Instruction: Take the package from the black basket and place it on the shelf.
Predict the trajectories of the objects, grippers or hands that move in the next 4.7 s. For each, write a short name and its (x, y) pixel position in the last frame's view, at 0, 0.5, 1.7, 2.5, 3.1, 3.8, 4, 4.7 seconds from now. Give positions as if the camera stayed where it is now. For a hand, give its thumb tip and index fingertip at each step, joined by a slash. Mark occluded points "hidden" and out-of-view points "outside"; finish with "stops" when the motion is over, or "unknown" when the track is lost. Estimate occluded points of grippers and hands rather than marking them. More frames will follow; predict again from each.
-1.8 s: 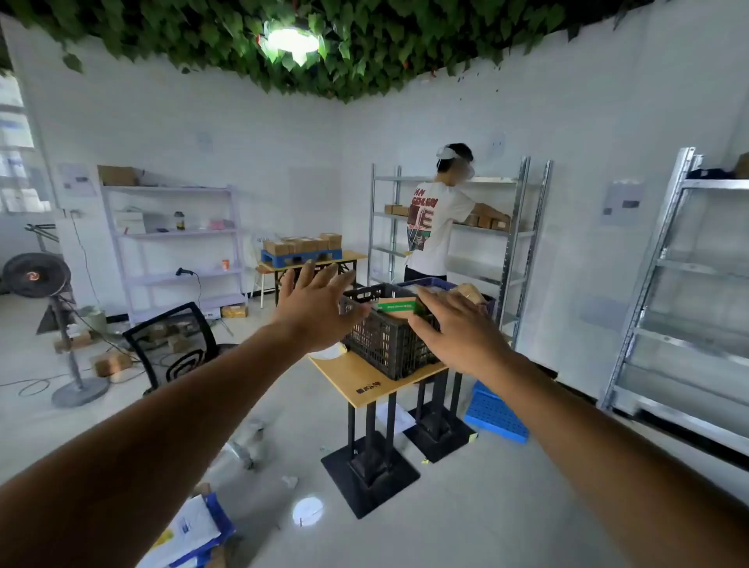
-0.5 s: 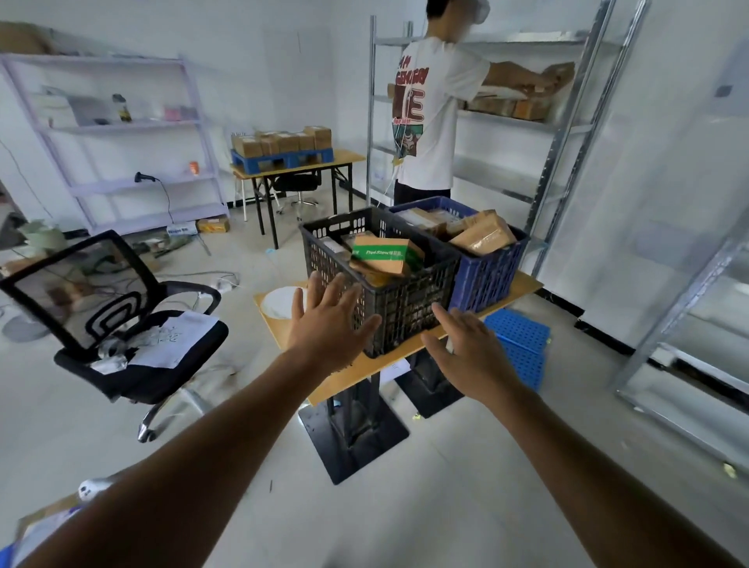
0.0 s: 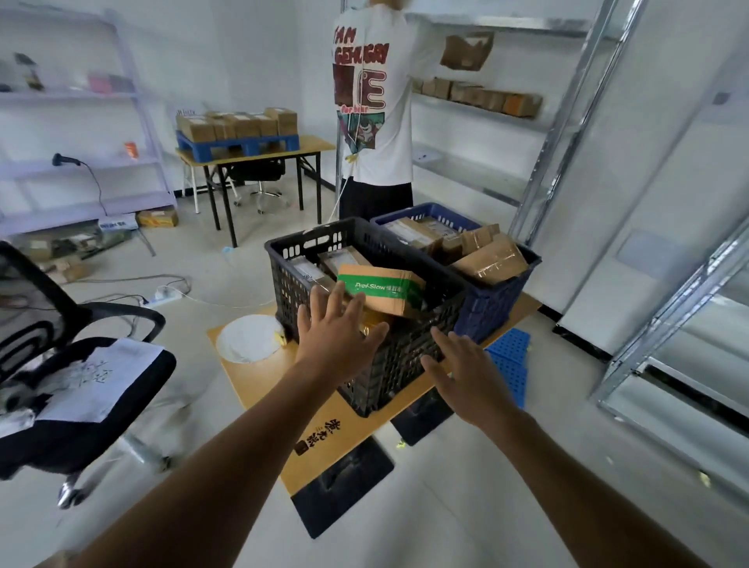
cardboard box with green tape: (380, 289) (380, 289) (384, 275) (515, 301) outside outside outside outside
left hand: (384, 322)/(361, 286) (400, 281)/(381, 265) (397, 279)/(358, 273) (469, 288)/(474, 272) outside outside outside outside
right hand: (425, 354)/(434, 325) (429, 301)/(434, 283) (405, 284)/(402, 266) (529, 325)/(558, 305) outside outside outside outside

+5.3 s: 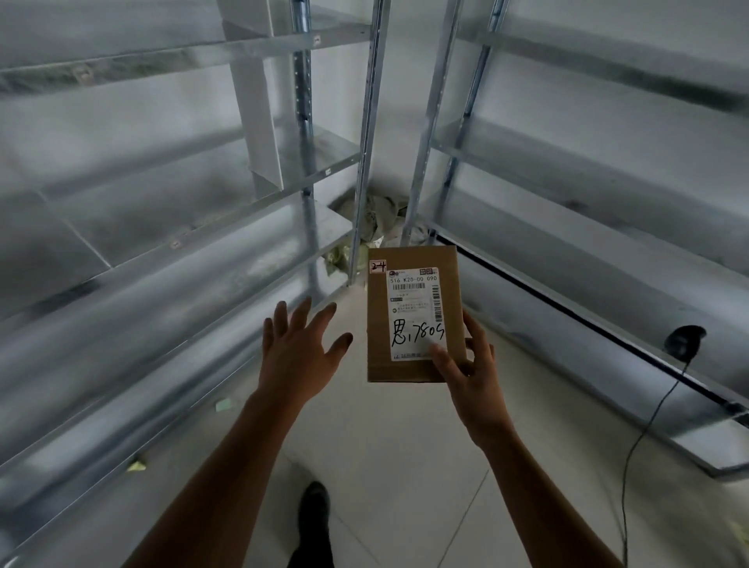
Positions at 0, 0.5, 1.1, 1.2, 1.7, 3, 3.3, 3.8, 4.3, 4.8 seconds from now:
cardboard box with green tape: (415, 314) (398, 215) (404, 152) (393, 147) (337, 126) (300, 119) (303, 115) (307, 113) hidden hidden
left hand: (347, 333)/(328, 299) (345, 227)/(332, 212) (380, 156)/(361, 161) (378, 150)/(360, 154) (335, 137)/(320, 122) (299, 110)/(276, 106) (302, 108)/(278, 104) (325, 176)/(296, 180) (331, 315)/(301, 345) (308, 533)/outside
right hand: (434, 348)/(460, 310) (411, 238)/(431, 219) (417, 167)/(423, 157) (406, 160)/(410, 152) (353, 142)/(352, 134) (311, 119)/(300, 119) (314, 124)/(305, 124) (328, 168)/(310, 162) (324, 289)/(285, 292) (284, 489)/(234, 520)

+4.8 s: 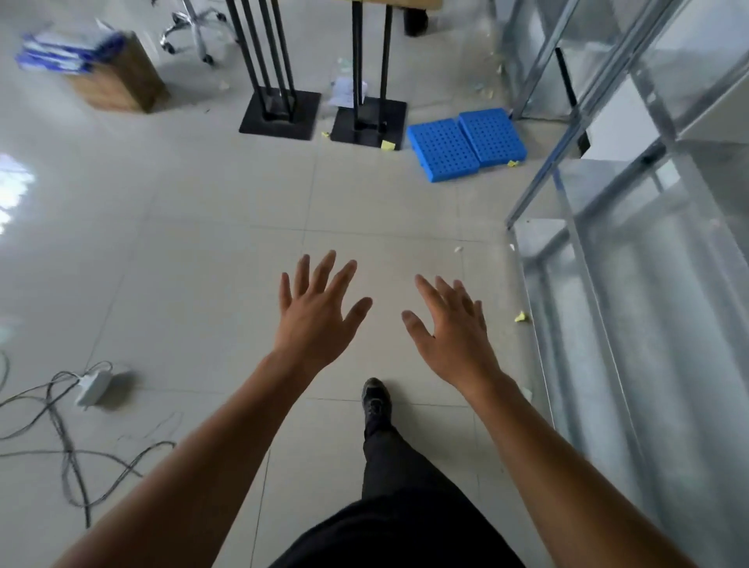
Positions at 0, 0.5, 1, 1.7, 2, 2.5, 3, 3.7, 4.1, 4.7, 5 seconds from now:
left hand: (366, 298)/(349, 259) (260, 104)/(237, 79) outside outside outside outside outside outside outside outside outside
right hand: (408, 310)/(421, 274) (306, 114)/(316, 90) (209, 13)/outside outside outside outside outside outside outside outside outside

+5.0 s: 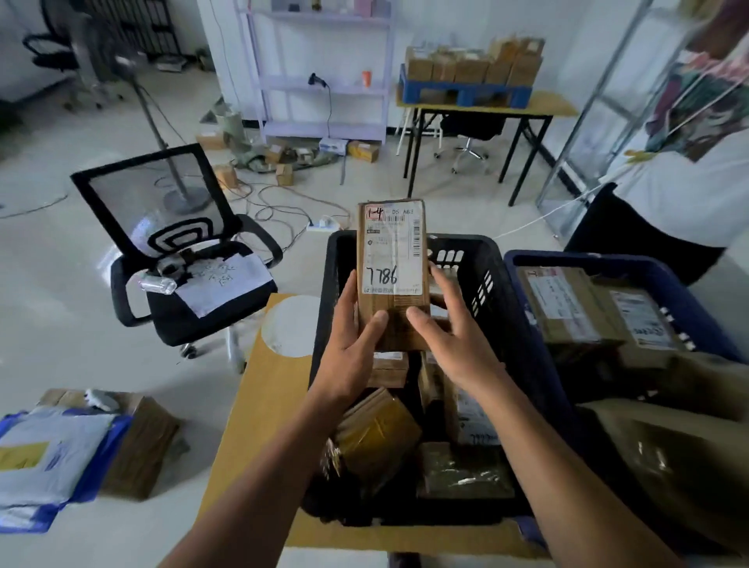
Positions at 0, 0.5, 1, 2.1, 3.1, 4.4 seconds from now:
tall cardboard box marked 7786: (393, 273) (562, 540) hidden hidden hidden hidden
left hand: (387, 312)/(355, 272) (476, 560)/(498, 481) outside unknown
right hand: (408, 307)/(424, 259) outside/(649, 551) unknown

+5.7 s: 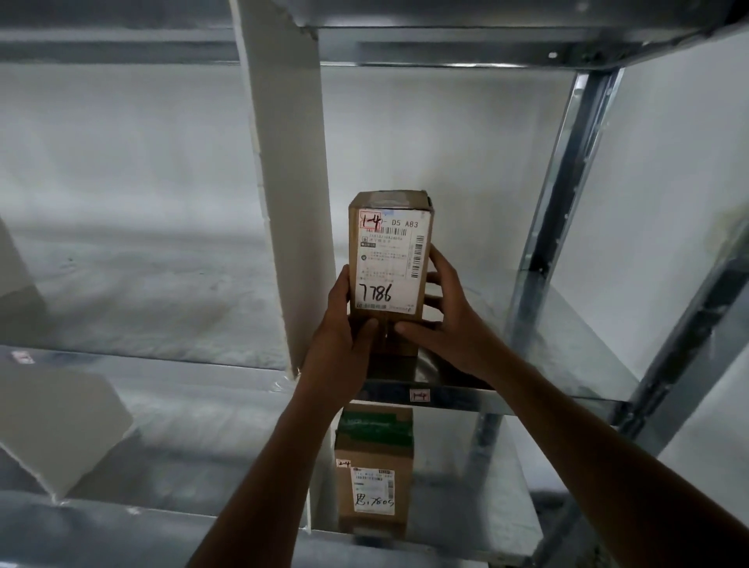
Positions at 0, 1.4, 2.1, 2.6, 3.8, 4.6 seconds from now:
tall cardboard box marked 7786: (390, 269) (365, 332) hidden hidden hidden hidden
left hand: (372, 320)/(360, 267) outside unknown
right hand: (392, 322)/(424, 247) outside unknown

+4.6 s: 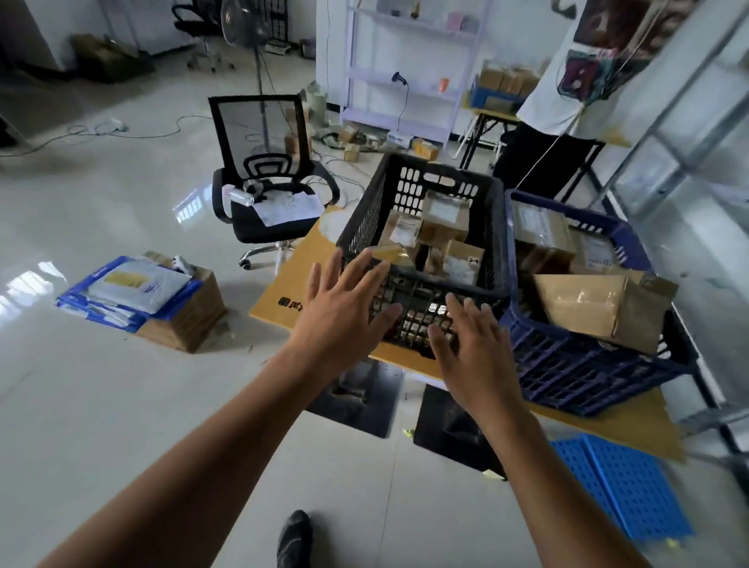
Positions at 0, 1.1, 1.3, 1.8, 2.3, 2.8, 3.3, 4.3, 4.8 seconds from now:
small cardboard box marked 7917: (461, 263) (461, 263) (466, 262) (468, 237) (462, 214) (458, 468) outside hidden hidden
left hand: (399, 303)/(386, 256) (466, 265)/(460, 234) (466, 267)/(460, 245) (468, 249)/(465, 227) (469, 211)/(481, 202) (456, 394)/(487, 383) outside unknown
right hand: (435, 324)/(453, 291) (480, 261)/(495, 248) (482, 261)/(497, 248) (482, 259)/(505, 245) (458, 239)/(500, 226) (436, 480)/(495, 510) outside unknown

